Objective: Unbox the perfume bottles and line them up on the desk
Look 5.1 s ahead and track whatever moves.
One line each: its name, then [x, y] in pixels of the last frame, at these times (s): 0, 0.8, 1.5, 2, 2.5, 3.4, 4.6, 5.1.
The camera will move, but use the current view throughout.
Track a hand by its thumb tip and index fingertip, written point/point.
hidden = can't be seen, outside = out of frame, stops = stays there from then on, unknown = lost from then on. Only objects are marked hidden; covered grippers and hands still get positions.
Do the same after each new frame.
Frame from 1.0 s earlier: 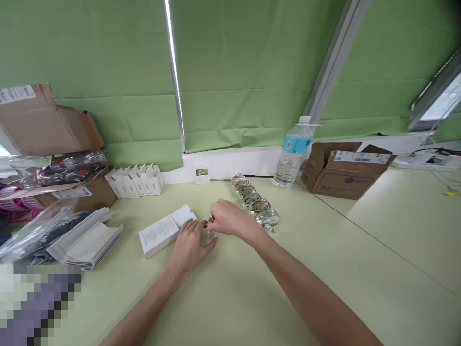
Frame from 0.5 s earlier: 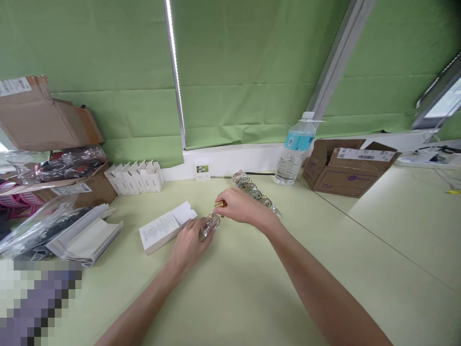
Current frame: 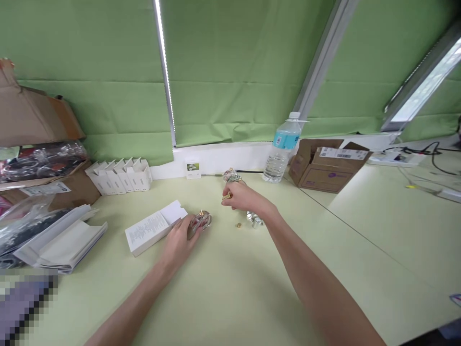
pinkish glass perfume bottle: [201, 221] [201, 220] [208, 225] [209, 223] [209, 222] [206, 215] [211, 177] [211, 178]
gold perfume cap: [228, 196] [208, 239] [208, 242] [208, 242] [208, 242] [208, 242] [208, 242] hidden
left hand: [199, 228]/[198, 220] [197, 228]/[197, 218] [203, 232]/[203, 223] [203, 232]/[204, 225] [202, 232]/[205, 225] [206, 239]/[211, 231] [200, 228]/[203, 230] [197, 226]/[199, 232]
right hand: [225, 202]/[226, 197] [209, 247]/[209, 237] [215, 231]/[210, 221] [209, 227]/[206, 216] [208, 226]/[206, 221] [203, 218]/[210, 216] [213, 175]/[213, 173] unknown

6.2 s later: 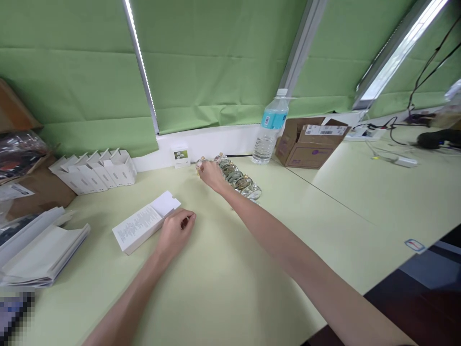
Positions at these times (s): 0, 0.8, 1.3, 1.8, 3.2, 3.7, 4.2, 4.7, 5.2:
tiny gold sprayer piece: hidden [226, 197] [203, 168] [204, 170] hidden hidden hidden hidden hidden
white perfume box: [139, 227] [139, 227] [139, 227] [139, 227] [161, 208] [149, 221] stops
white cardboard insert: [164, 203] [164, 203] [164, 203] [164, 203] [199, 167] [169, 200] [167, 206] [170, 185] [179, 190]
left hand: [194, 216]/[195, 222] [194, 217]/[196, 222] [193, 216]/[196, 223] [193, 216]/[197, 223] [170, 218]/[155, 197] [182, 214]/[155, 188] [177, 211]/[149, 187] [138, 198]/[116, 181] [167, 213]/[172, 210]
right hand: [203, 169]/[202, 170] [232, 203]/[229, 206] [210, 172]/[202, 168] [208, 172]/[203, 171] [209, 159]/[208, 165] [168, 188]/[170, 196] [172, 180]/[169, 201] [192, 190]/[184, 182] [186, 190]/[178, 181]

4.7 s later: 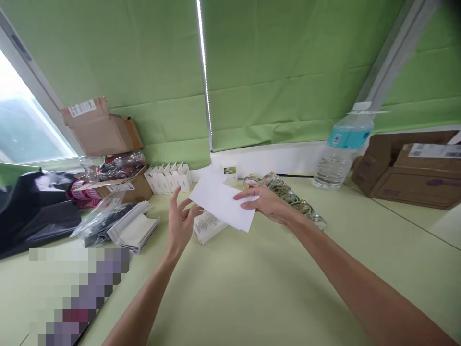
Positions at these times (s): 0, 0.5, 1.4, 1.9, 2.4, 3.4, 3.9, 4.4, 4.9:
white cardboard insert: [222, 200] [230, 206] [175, 190] [132, 212] [131, 215] [131, 221] [130, 219] [135, 221] [150, 205]
stack of white cardboard inserts: [134, 227] [134, 227] [134, 227] [134, 227] [134, 227] [137, 235] [137, 232] [141, 233] [159, 216]
left hand: [199, 207]/[185, 190] [219, 224]/[223, 222] [181, 203]/[168, 187] [133, 222]/[125, 210] unknown
right hand: [242, 207]/[234, 199] [236, 207]/[229, 197] [230, 211]/[225, 209] [213, 265]/[205, 265] [213, 262]/[206, 264] stops

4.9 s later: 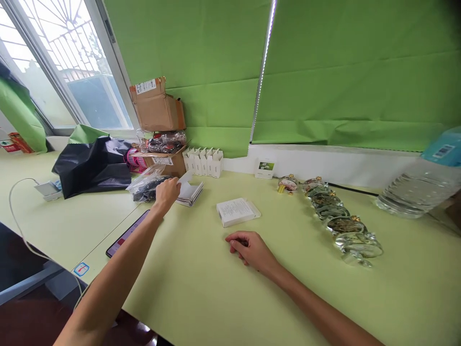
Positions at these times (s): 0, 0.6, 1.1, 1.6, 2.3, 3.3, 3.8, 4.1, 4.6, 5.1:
white perfume box: [236, 211] [236, 211] [238, 210] [241, 197] [223, 163] stops
white perfume box with green picture: [266, 168] [266, 168] [266, 168] [266, 168] [266, 168] [268, 169] [263, 173] [259, 188] [263, 210] [266, 215]
left hand: [180, 185]/[179, 184] [201, 185]/[197, 174] [234, 209]/[229, 206] [236, 210]/[234, 203] [228, 178]/[220, 178] [269, 175]/[269, 162] [266, 176]/[262, 169] [265, 185]/[259, 181] [272, 217]/[270, 203] [273, 219]/[275, 203]
right hand: [233, 243]/[226, 242] [232, 242]/[226, 243] [244, 225]/[241, 222] [252, 218]/[252, 204] [255, 219]/[249, 214] [255, 221]/[246, 216] [255, 220]/[246, 217] [254, 218]/[247, 218] [273, 202]/[272, 192] [277, 208]/[269, 208]

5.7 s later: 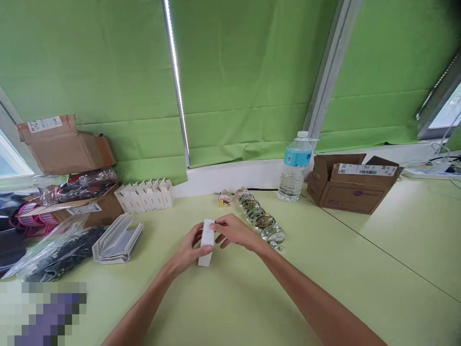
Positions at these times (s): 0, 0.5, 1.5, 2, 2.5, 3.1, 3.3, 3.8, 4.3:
white perfume box with green picture: [207, 242] [210, 242] [210, 238] [202, 238] [202, 236] [198, 246] stops
left hand: [213, 247]/[211, 224] [220, 249]/[208, 228] [216, 247]/[204, 224] [212, 240]/[196, 223] unknown
right hand: [210, 226]/[209, 235] [213, 233]/[213, 240] [219, 230]/[217, 234] [216, 224]/[212, 224] [209, 229]/[203, 225] [208, 248]/[211, 252] [205, 237]/[212, 250] [210, 233]/[216, 238] [215, 237]/[213, 237]

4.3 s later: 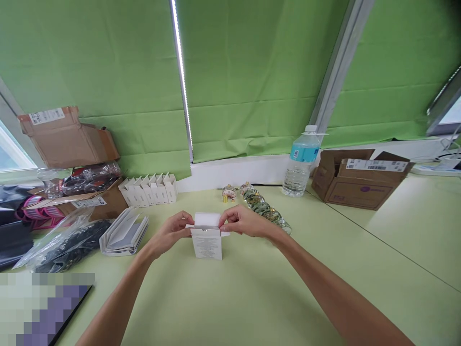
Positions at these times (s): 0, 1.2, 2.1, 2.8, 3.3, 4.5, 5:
white perfume box with green picture: [207, 239] [209, 231] [209, 234] [209, 234] [204, 228] [185, 216] [187, 217]
clear perfume bottle with silver cap: hidden [216, 228] hidden hidden [219, 227] [227, 241] [222, 245]
left hand: [196, 226]/[195, 225] [207, 239]/[207, 230] [196, 245]/[203, 230] [196, 244]/[202, 230] [196, 238]/[195, 227] [192, 226]/[184, 216] [221, 253]/[215, 232]
right hand: [223, 230]/[220, 231] [222, 227]/[221, 234] [217, 243]/[209, 239] [216, 241]/[209, 238] [219, 230]/[218, 233] [238, 239]/[240, 241] [230, 237]/[231, 238]

